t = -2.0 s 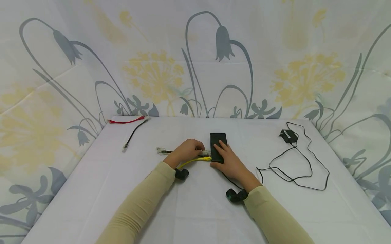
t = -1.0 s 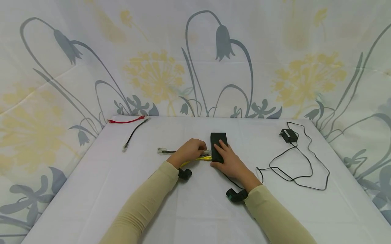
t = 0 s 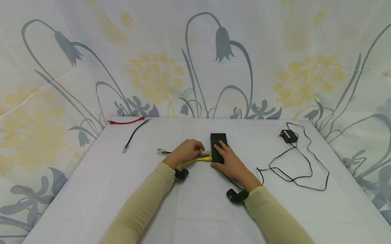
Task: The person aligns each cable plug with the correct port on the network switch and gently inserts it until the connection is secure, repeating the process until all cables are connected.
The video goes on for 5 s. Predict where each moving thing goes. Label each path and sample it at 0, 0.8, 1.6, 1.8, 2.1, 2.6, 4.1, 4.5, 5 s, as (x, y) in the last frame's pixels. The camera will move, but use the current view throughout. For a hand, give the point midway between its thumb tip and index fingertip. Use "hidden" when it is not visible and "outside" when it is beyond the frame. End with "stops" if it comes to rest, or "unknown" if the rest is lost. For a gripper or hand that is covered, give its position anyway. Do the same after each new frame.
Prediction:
left hand: (205, 151) (191, 147) (171, 140) (167, 139) (161, 137) (151, 135) (142, 135) (141, 135) (148, 137)

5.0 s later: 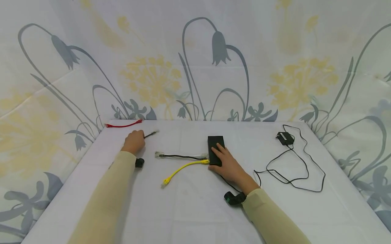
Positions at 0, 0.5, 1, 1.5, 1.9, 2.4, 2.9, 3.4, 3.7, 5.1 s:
short black ethernet cable: (136, 141) (140, 145) (143, 145) (149, 145) (153, 146) (158, 147) (163, 150) (167, 149) (170, 149) (176, 143)
left hand: (145, 139) (156, 142) (164, 140) (170, 141) (175, 142) (179, 144) (184, 146) (188, 147) (191, 147) (196, 144)

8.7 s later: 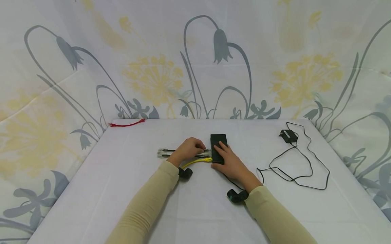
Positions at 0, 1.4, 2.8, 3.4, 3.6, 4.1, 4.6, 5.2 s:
left hand: (207, 150) (207, 150) (173, 138) (159, 133) (156, 132) (147, 128) (143, 126) (143, 125)

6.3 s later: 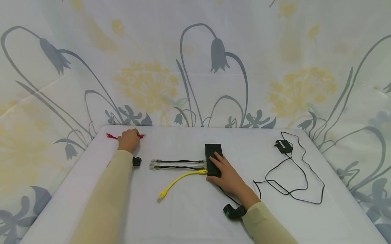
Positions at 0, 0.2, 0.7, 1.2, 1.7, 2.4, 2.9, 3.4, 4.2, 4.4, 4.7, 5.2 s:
short red ethernet cable: (125, 138) (128, 138) (134, 140) (136, 143) (143, 145) (151, 147) (154, 148) (159, 150) (168, 152) (170, 152) (173, 152) (176, 154)
left hand: (140, 136) (143, 137) (149, 138) (154, 138) (161, 143) (167, 148) (171, 149) (176, 151) (185, 153) (187, 153) (190, 154) (193, 155)

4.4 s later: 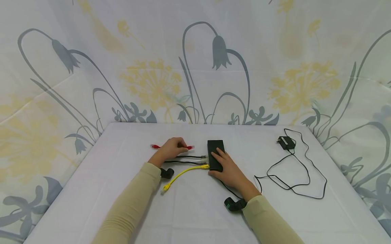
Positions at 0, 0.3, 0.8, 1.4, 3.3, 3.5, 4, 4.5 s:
short red ethernet cable: (173, 147) (175, 148) (178, 149) (181, 150) (185, 152) stops
left hand: (190, 149) (192, 150) (196, 151) (199, 152) (203, 154) stops

